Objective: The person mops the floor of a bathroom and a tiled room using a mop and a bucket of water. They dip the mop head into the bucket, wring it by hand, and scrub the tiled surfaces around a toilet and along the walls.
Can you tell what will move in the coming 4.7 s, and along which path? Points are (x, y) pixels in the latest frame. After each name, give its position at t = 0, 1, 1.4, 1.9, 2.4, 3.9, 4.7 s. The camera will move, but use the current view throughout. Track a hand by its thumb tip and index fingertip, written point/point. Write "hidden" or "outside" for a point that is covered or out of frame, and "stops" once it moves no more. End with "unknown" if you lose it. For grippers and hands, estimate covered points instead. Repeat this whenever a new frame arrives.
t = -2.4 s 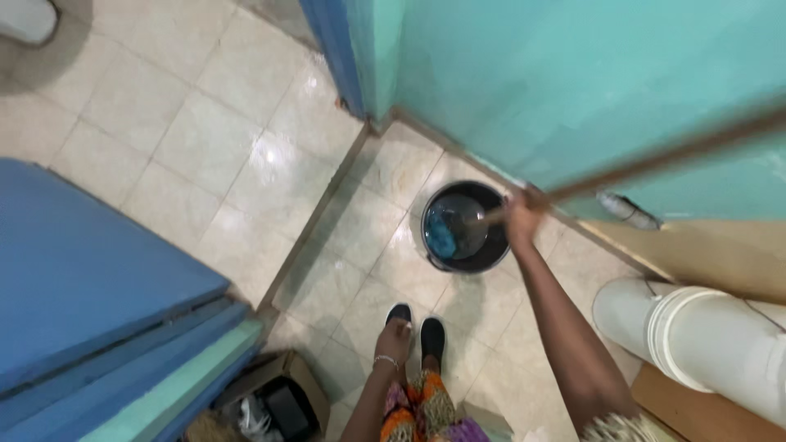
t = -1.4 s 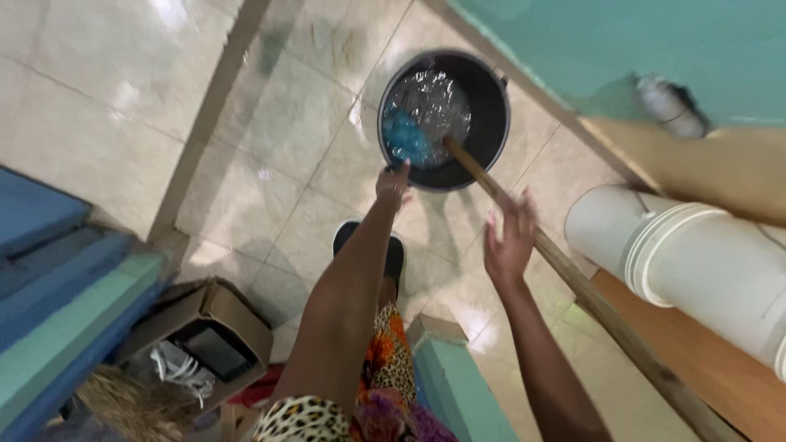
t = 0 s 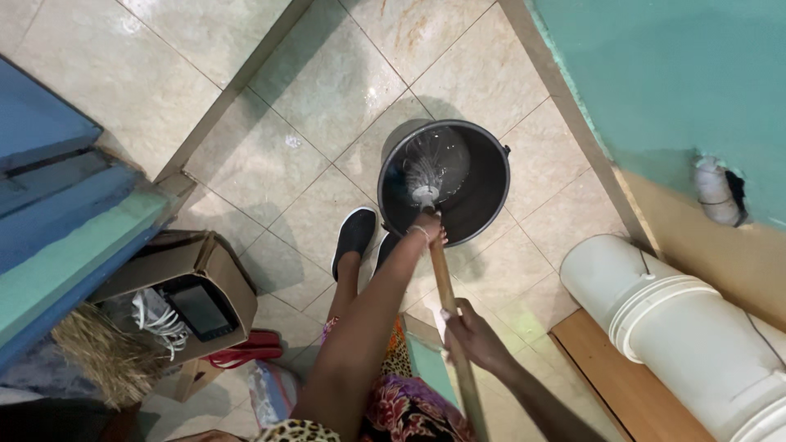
wooden-handled string mop: (443, 280) (448, 260) (436, 251) (403, 209) (396, 195) (363, 218) (391, 239)
left hand: (440, 200)/(443, 214) (444, 177)/(483, 200) (487, 184)/(486, 194) (459, 191)/(450, 191) (456, 177)/(446, 153) (479, 197)/(480, 195) (471, 203)/(465, 185)
right hand: (451, 310)/(449, 312) (488, 234)/(480, 183) (478, 220)/(460, 192) (429, 171)/(424, 169) (434, 192)/(431, 182) (428, 187)/(428, 182) (437, 200)/(451, 201)

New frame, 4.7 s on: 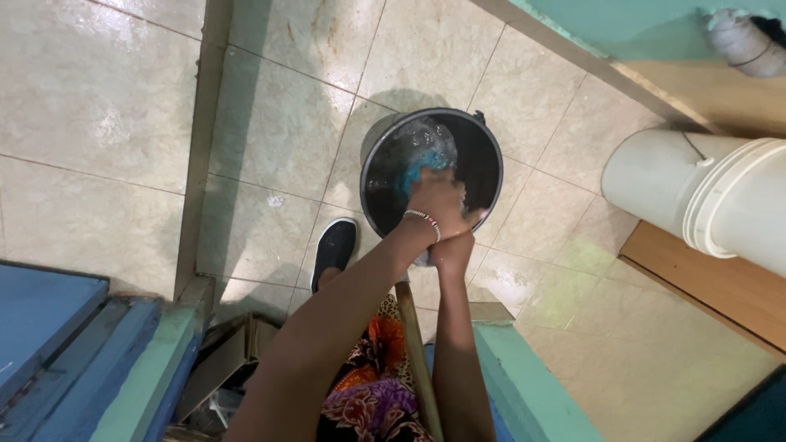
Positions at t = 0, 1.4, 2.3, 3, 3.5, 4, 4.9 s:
wooden-handled string mop: (404, 292) (419, 323) (351, 366) outside hidden hidden hidden
left hand: (472, 215)/(456, 191) (450, 197)/(450, 202) (46, 366)/(108, 327) unknown
right hand: (432, 222)/(448, 212) (453, 259)/(477, 230) (324, 396)/(345, 357) outside unknown

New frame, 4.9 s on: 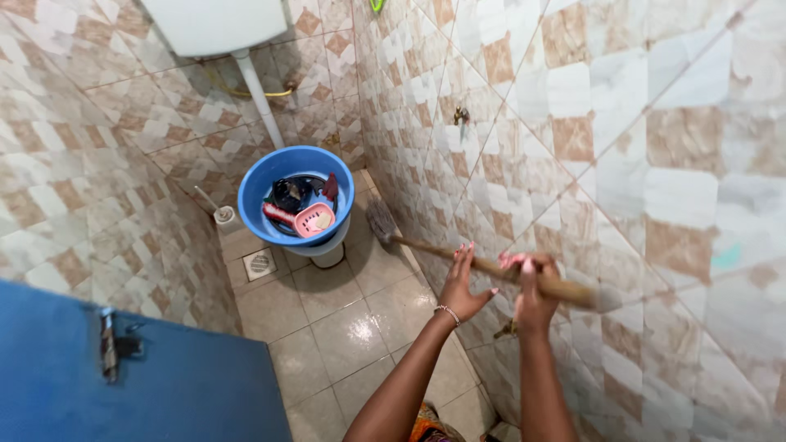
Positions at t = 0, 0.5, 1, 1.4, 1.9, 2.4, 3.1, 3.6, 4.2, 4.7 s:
wooden-handled string mop: (473, 262) (421, 185) (415, 166) (409, 146) (387, 132) (382, 135) (376, 139) (405, 134) (371, 211) (399, 208)
left hand: (496, 292)/(471, 246) (454, 214)/(449, 219) (447, 191)/(440, 200) (455, 177)/(445, 176) (422, 157)/(419, 158) (412, 164)/(407, 164) (402, 166)/(397, 166) (451, 154)/(437, 166) (407, 224)/(407, 225) (448, 244)/(443, 245)
right hand: (524, 263)/(519, 265) (482, 201)/(460, 213) (461, 166)/(453, 186) (476, 147)/(466, 165) (441, 130)/(434, 146) (435, 131)/(428, 146) (424, 143)/(417, 158) (477, 81)/(467, 105) (470, 153)/(464, 169) (498, 175)/(477, 198)

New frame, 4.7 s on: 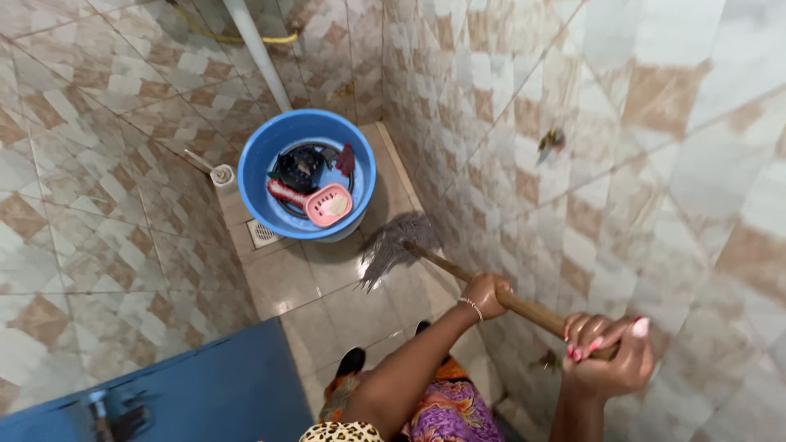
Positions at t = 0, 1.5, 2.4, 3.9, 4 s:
wooden-handled string mop: (461, 273) (282, 320) (158, 226) (16, 84) outside
left hand: (511, 298)/(504, 299) (340, 322)/(336, 323) (233, 233)/(228, 240) (101, 121)/(106, 126) (75, 137)/(84, 137)
right hand: (650, 324)/(608, 347) (392, 362)/(377, 380) (144, 280)/(172, 291) outside outside

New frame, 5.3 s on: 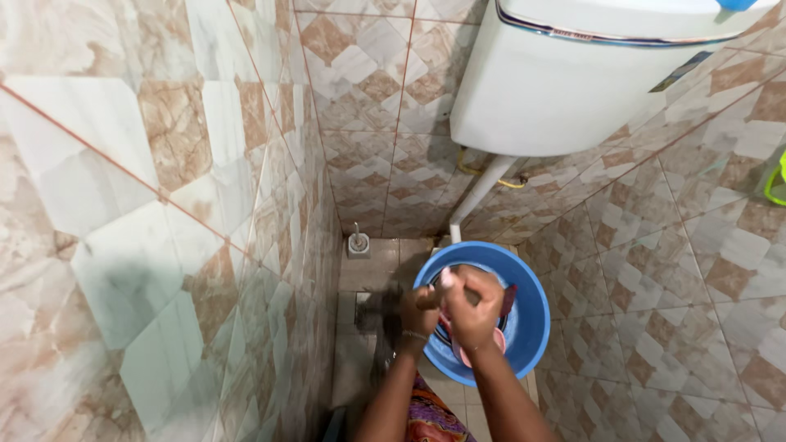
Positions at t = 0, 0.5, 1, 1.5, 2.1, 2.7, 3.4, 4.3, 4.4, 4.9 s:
wooden-handled string mop: (411, 304) (420, 293) (426, 413) outside outside outside outside outside outside outside
left hand: (437, 290)/(432, 302) (451, 302)/(439, 310) (463, 372)/(458, 375) (483, 405)/(476, 414) outside outside outside outside outside outside
right hand: (447, 275)/(453, 302) (473, 342)/(474, 361) (541, 368)/(542, 397) outside outside outside outside outside unknown

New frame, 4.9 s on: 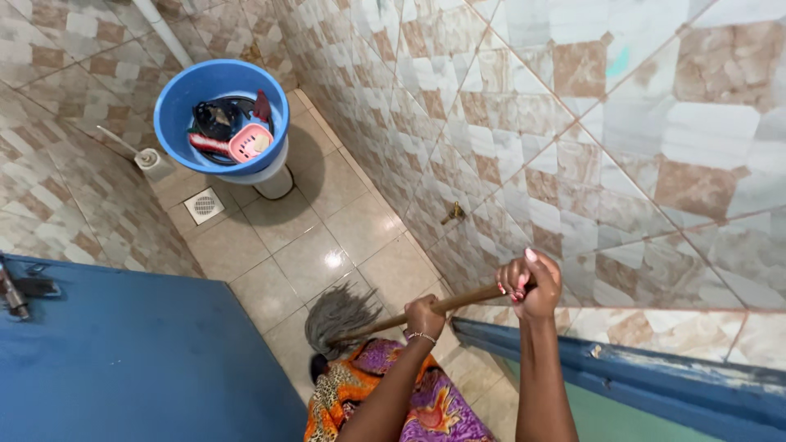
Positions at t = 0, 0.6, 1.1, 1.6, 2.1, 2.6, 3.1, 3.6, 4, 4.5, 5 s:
wooden-handled string mop: (399, 320) (419, 299) (422, 405) outside outside outside outside outside outside outside outside
left hand: (446, 300)/(440, 306) (452, 313)/(441, 315) (480, 397)/(475, 392) (479, 437)/outside outside outside outside outside outside outside outside
right hand: (537, 251)/(530, 280) (490, 393)/(484, 416) (610, 428)/outside outside outside outside outside outside outside outside outside

